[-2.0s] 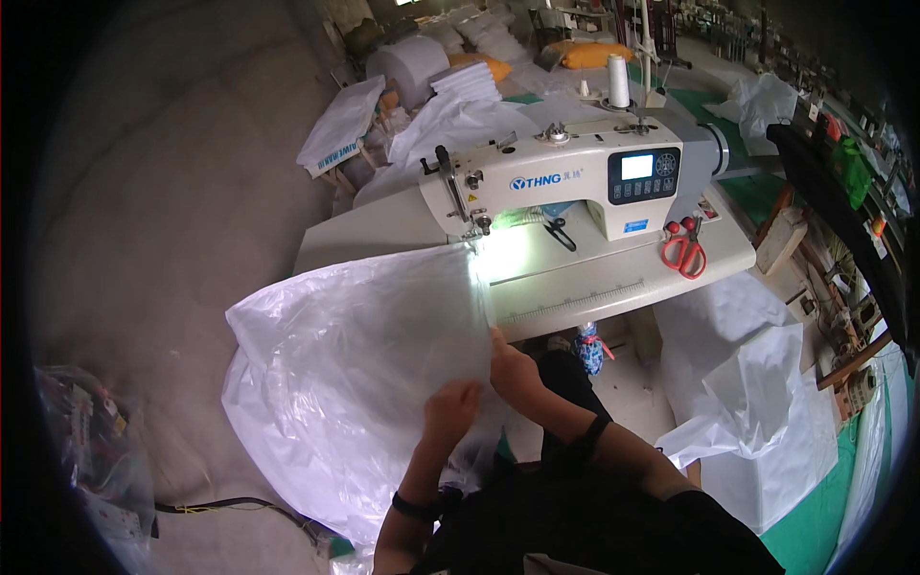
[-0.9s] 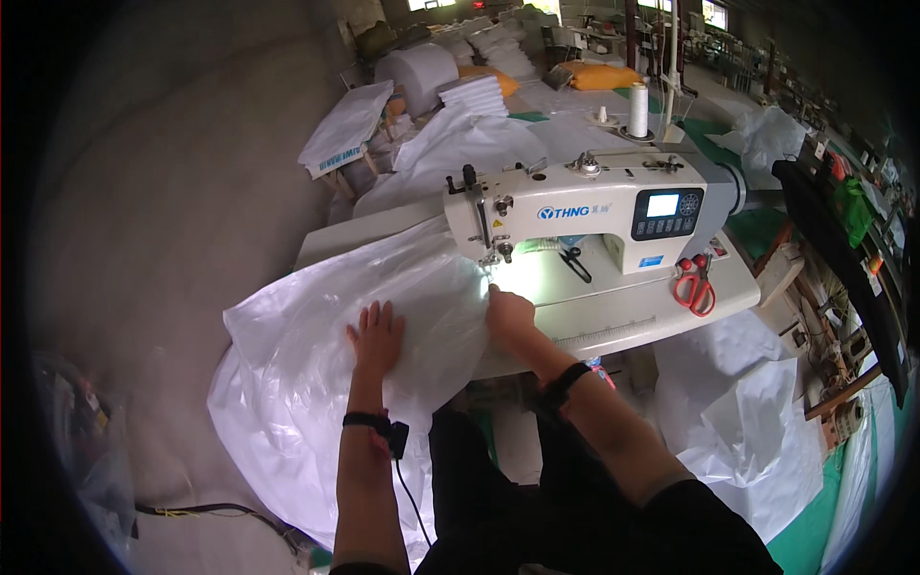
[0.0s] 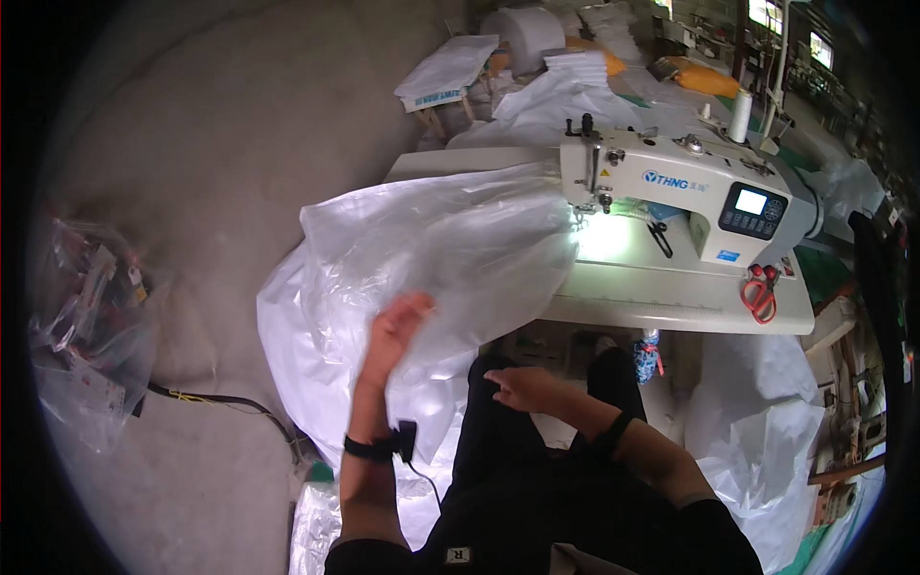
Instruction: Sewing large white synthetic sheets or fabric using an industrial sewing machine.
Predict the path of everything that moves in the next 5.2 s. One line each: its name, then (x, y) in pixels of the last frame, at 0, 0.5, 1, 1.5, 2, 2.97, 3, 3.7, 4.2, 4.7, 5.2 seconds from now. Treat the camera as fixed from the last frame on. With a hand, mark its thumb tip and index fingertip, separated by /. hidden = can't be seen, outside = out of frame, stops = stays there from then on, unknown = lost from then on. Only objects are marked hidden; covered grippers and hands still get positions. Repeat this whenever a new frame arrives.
large white woven sack with clear plastic liner: (410, 295) (468, 235) (468, 235) (423, 268) (401, 281) (417, 310) (419, 310) (441, 336) (445, 316) stops
left hand: (422, 321)/(424, 303) (427, 327)/(414, 317) (408, 343)/(394, 320) (425, 371)/(420, 353) (420, 398)/(420, 388) (480, 423)/(483, 416) (480, 430)/(485, 420) (557, 471)/(560, 460) (455, 301)/(446, 281) (542, 370)/(541, 368) (563, 402)/(559, 398)
right hand: (495, 396)/(491, 379) (524, 423)/(515, 416) (534, 427)/(527, 413) (540, 434)/(532, 424) (541, 435)/(536, 425) (492, 422)/(480, 406) (485, 424)/(473, 406) (553, 372)/(561, 346) (560, 373)/(547, 375) (559, 373)/(548, 374) (563, 358)/(565, 340)

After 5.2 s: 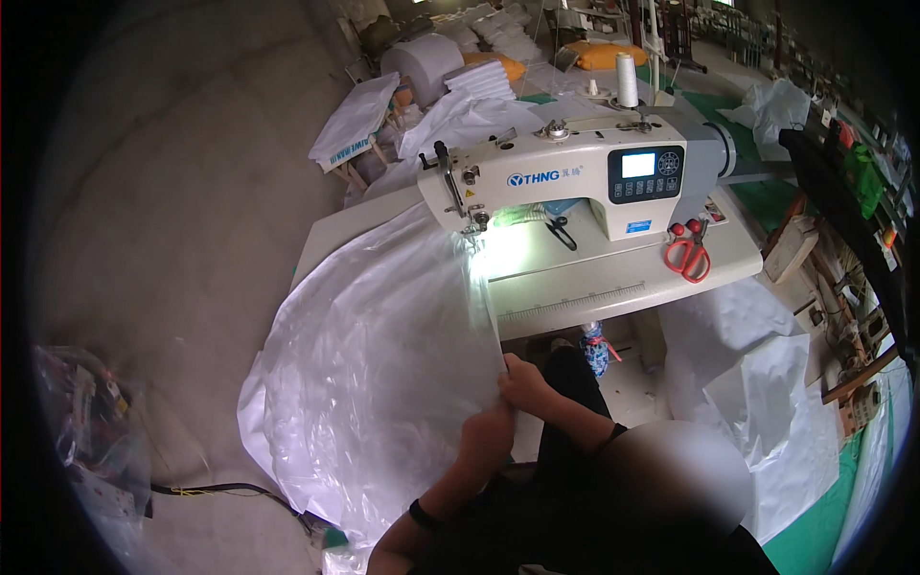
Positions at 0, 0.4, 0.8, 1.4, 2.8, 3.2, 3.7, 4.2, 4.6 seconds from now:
large white woven sack with clear plastic liner: (377, 367) (371, 373) (366, 363) (362, 362) (364, 357) (356, 334) (352, 277) (345, 306) (310, 313)
left hand: (510, 418)/(505, 414) (508, 459)/(501, 454) (471, 454)/(471, 452) (484, 412)/(482, 411) (439, 421)/(444, 422) (335, 374)/(330, 367) (277, 285)/(277, 283) (345, 398)/(336, 388) (347, 413)/(348, 412)
right hand: (499, 375)/(498, 358) (495, 382)/(498, 342) (489, 357)/(489, 317) (489, 353)/(499, 312) (497, 389)/(501, 389) (411, 386)/(407, 379) (346, 340)/(346, 337) (365, 353)/(361, 342) (383, 391)/(367, 376)

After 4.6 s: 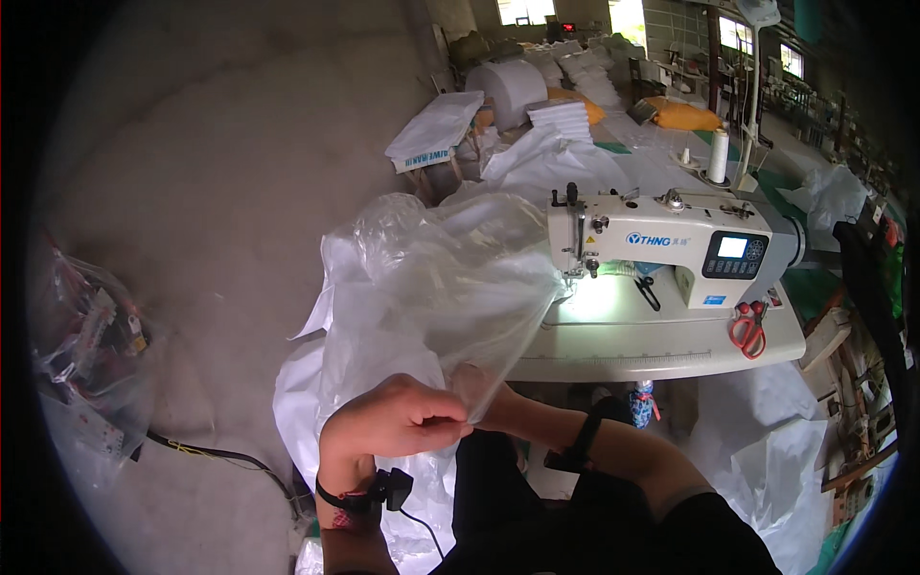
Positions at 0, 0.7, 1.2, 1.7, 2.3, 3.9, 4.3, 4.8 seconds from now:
large white woven sack with clear plastic liner: (410, 316) (414, 309) (410, 316) (429, 343) (431, 359) (444, 347) (452, 350) (442, 347)
left hand: (450, 428)/(450, 428) (408, 323)/(399, 311) (430, 333)/(416, 327) (470, 423)/(464, 412) (462, 412)/(463, 404) (495, 342)/(481, 337) (567, 414)/(561, 415) (580, 350)/(575, 335)
right hand: (454, 407)/(441, 390) (457, 279)/(454, 256) (456, 408)/(461, 398) (432, 466)/(421, 453) (509, 468)/(511, 452) (556, 416)/(547, 420) (568, 379)/(568, 378) (555, 402)/(566, 370)

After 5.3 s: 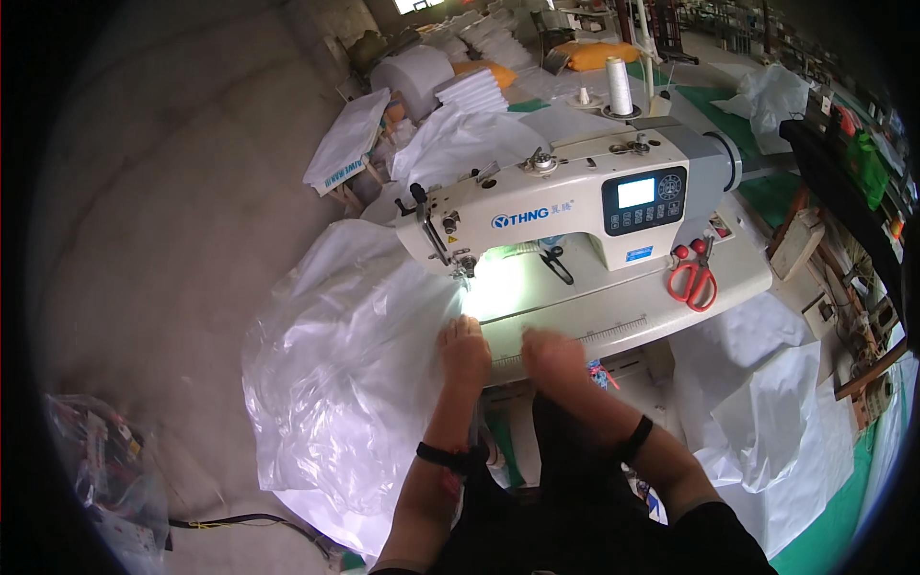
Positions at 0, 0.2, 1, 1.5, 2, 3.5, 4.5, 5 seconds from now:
large white woven sack with clear plastic liner: (352, 374) (350, 373) (331, 379) (326, 392) (294, 445) (299, 399) (265, 444) (320, 385)
small black thread snips: (556, 266) (553, 260) (457, 309) (506, 294) (554, 289) stops
left hand: (479, 337)/(472, 319) (464, 343)/(461, 322) (419, 321)/(418, 314) (388, 343)/(390, 340) (377, 436)/(376, 421) (407, 520)/(401, 520) (323, 395)/(330, 383) (412, 480)/(419, 469)
right hand: (529, 348)/(528, 334) (567, 280)/(570, 267) (468, 323)/(474, 313) (518, 311)/(514, 295) (383, 460)/(358, 439) (253, 295)/(240, 271) (434, 477)/(428, 471) (472, 466)/(471, 449)

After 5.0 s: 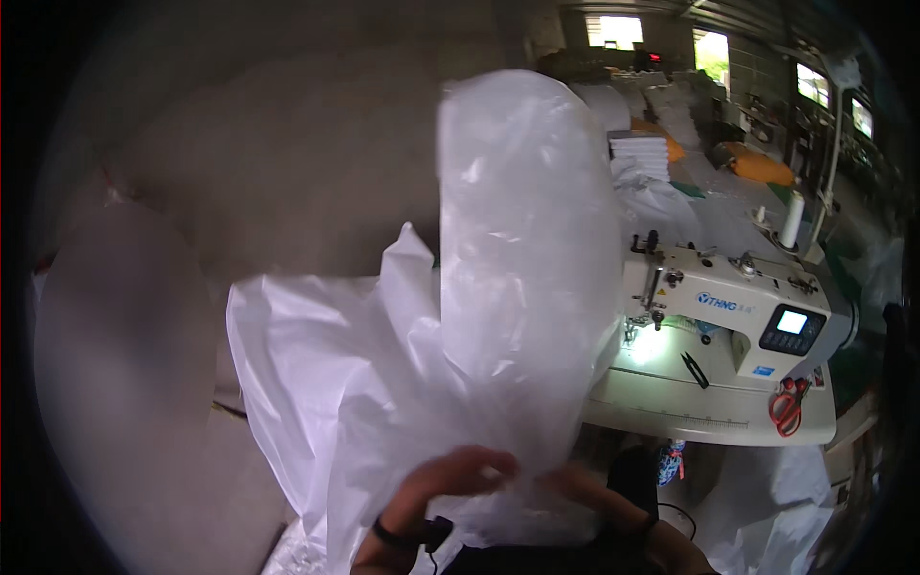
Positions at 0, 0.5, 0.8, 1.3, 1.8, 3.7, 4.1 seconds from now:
large white woven sack with clear plastic liner: (446, 352) (497, 349) (476, 350) (467, 360) (417, 388) (525, 345) (474, 343)
crumpled white synthetic sheet: (776, 529) (776, 529) (776, 529) (776, 529) (776, 529) (778, 565) (778, 543)
left hand: (501, 480)/(510, 473) (491, 354)/(485, 351) (557, 409)/(566, 400) (391, 353)/(387, 344) (525, 334)/(518, 314) (568, 336)/(574, 321) (571, 346)/(562, 324)
right hand: (536, 490)/(539, 474) (581, 439)/(571, 429) (548, 393)/(550, 392) (535, 441)/(532, 436) (492, 529)/(487, 522) outside outside

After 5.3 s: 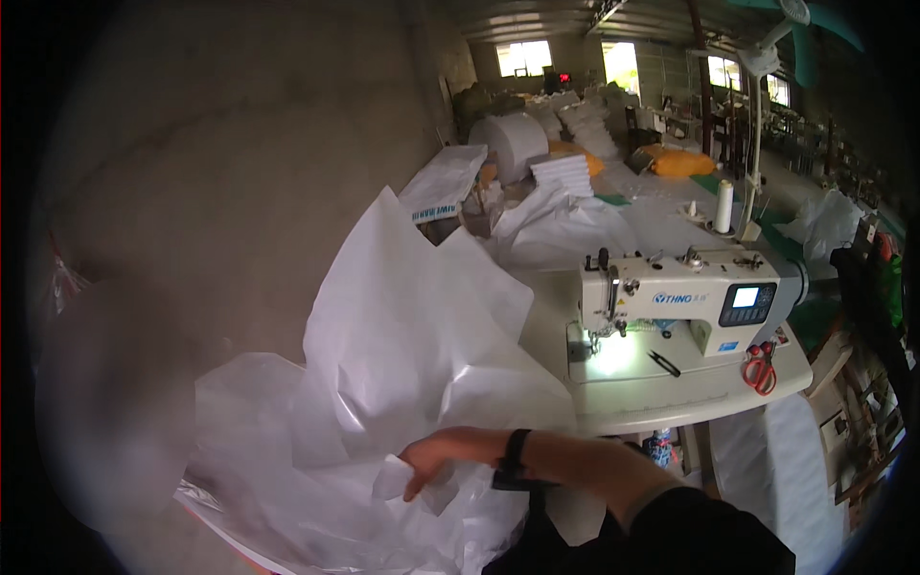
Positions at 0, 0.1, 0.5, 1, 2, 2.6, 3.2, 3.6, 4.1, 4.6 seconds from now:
large white woven sack with clear plastic liner: hidden hidden (531, 367) (422, 421) (440, 459) (442, 457) (453, 455) (472, 454) stops
crumpled white synthetic sheet: (395, 395) (390, 405) (382, 463) hidden hidden hidden hidden hidden hidden hidden
left hand: (223, 451)/(237, 433) (216, 445)/(229, 427) (212, 348)/(231, 326) (466, 278)/(467, 280) (551, 389)/(534, 366) (554, 364)/(543, 351) (572, 364)/(563, 357) (595, 354)/(591, 345) (597, 342)/(595, 348) (599, 360)/(596, 368)
right hand: (406, 490)/(399, 471) (419, 478)/(406, 454) (498, 413)/(519, 373) (509, 478)/(504, 445) (532, 571)/(520, 567) (546, 567)/(541, 569) (605, 396)/(614, 386) (589, 366)/(582, 372) (597, 379)/(613, 338) (603, 417)/(596, 419)

